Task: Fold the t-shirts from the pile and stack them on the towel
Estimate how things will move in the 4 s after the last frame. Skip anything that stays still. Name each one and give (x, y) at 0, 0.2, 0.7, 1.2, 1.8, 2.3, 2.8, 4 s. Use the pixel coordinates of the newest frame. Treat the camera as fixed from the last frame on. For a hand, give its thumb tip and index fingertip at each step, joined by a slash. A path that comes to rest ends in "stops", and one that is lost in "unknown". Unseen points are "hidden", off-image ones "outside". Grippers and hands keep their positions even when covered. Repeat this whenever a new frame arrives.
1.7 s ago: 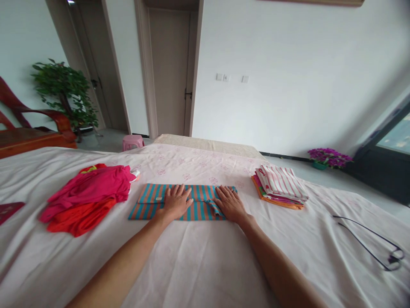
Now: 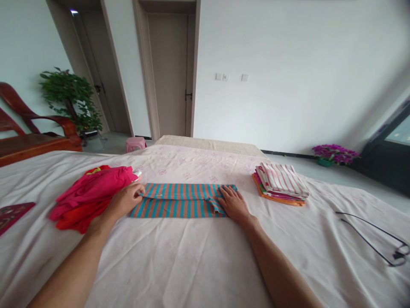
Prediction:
teal and orange striped t-shirt: (184, 200) (184, 200) (185, 201) (189, 200) (191, 200) (190, 201) (185, 201) (196, 201)
left hand: (139, 197)/(143, 194) (137, 200)/(142, 198) (143, 194)/(150, 195) (171, 192)/(173, 189) (182, 208)/(187, 197) (174, 192)/(177, 183) (155, 197)/(155, 188) (172, 187)/(166, 187)
right hand: (219, 198)/(220, 189) (219, 199)/(219, 189) (219, 198)/(215, 195) (207, 206)/(203, 202) (220, 197)/(221, 187) (210, 200)/(209, 187) (208, 203)/(205, 192) (211, 199)/(206, 194)

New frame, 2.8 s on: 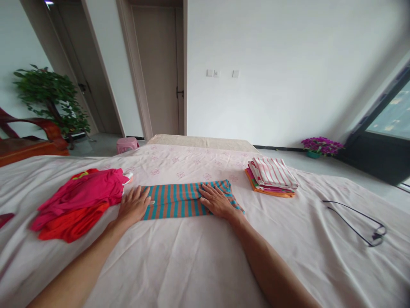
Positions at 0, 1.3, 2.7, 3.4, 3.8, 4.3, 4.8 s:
teal and orange striped t-shirt: (179, 200) (189, 200) (202, 198) (206, 198) (200, 199) (195, 198) (183, 198)
left hand: (148, 199)/(148, 189) (164, 187)/(159, 188) (196, 192)/(193, 184) (205, 202)/(203, 188) (175, 188)/(171, 184) (179, 190)/(175, 190) (171, 188)/(169, 184)
right hand: (202, 201)/(198, 190) (205, 197)/(200, 192) (208, 196)/(202, 192) (214, 188)/(206, 187) (216, 185)/(209, 184) (215, 186)/(210, 182) (190, 208)/(185, 200)

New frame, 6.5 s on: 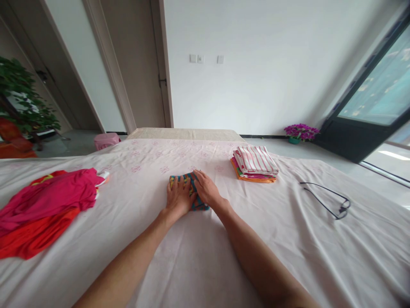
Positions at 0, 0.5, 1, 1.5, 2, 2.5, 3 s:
left hand: (194, 191)/(189, 179) (177, 189)/(177, 180) (190, 206)/(194, 204) (191, 203)/(193, 201) (193, 206)/(192, 201) (184, 198)/(187, 201) (186, 200)/(181, 184)
right hand: (196, 181)/(192, 172) (199, 185)/(198, 178) (204, 199)/(198, 193) (203, 210)/(200, 201) (204, 199)/(200, 197) (217, 201)/(206, 201) (186, 195)/(187, 183)

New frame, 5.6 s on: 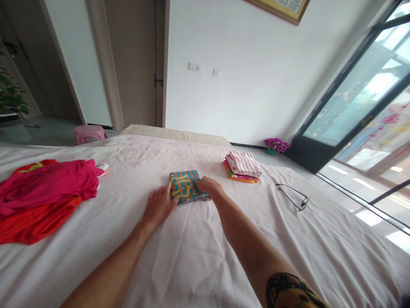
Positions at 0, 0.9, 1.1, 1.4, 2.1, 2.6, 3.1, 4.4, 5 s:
teal and orange striped t-shirt: (187, 187) (187, 185) (195, 182) (229, 146) (246, 156) (245, 157) (243, 159) (247, 157) (248, 158)

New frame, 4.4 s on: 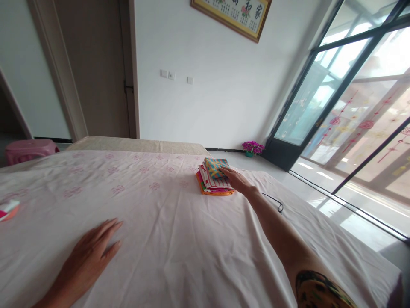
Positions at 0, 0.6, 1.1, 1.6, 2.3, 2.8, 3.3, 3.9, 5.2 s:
magenta t-shirt: outside outside outside outside outside outside outside outside (83, 254)
left hand: (117, 240)/(121, 223) (118, 240)/(122, 223) (118, 241)/(122, 224) (117, 238)/(124, 223) (112, 241)/(120, 225) (14, 251)/(24, 231) outside (18, 240)/(19, 237) (51, 247)/(60, 239)
right hand: (230, 178)/(219, 168) (220, 175)/(216, 170) (208, 170)/(204, 164) (205, 165)/(204, 162) (168, 217)/(170, 205) (170, 217)/(171, 206) (172, 216)/(172, 205) (173, 215)/(172, 205) (149, 225)/(149, 225)

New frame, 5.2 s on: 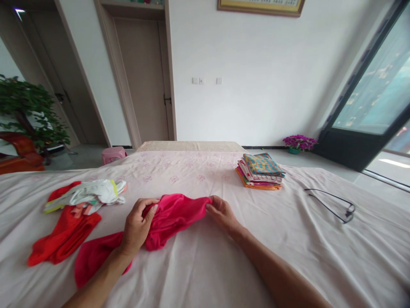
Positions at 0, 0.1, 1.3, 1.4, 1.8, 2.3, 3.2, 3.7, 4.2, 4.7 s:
magenta t-shirt: (157, 224) (165, 220) (186, 224) (185, 226) (184, 225) (183, 227) stops
left hand: (155, 207)/(157, 204) (157, 209)/(159, 204) (184, 236)/(192, 225) (184, 237)/(193, 226) (186, 236)/(192, 228) (186, 237)/(191, 230) (182, 237)/(187, 230) (181, 236)/(186, 230) (184, 236)/(189, 229) (185, 235)/(190, 230)
right hand: (208, 204)/(207, 205) (223, 192)/(222, 193) (197, 229)/(184, 210) (195, 233)/(183, 222) (200, 222)/(197, 220) (290, 174)/(290, 171) (284, 174)/(277, 172) (284, 177)/(282, 171) (285, 171)/(284, 174) unknown

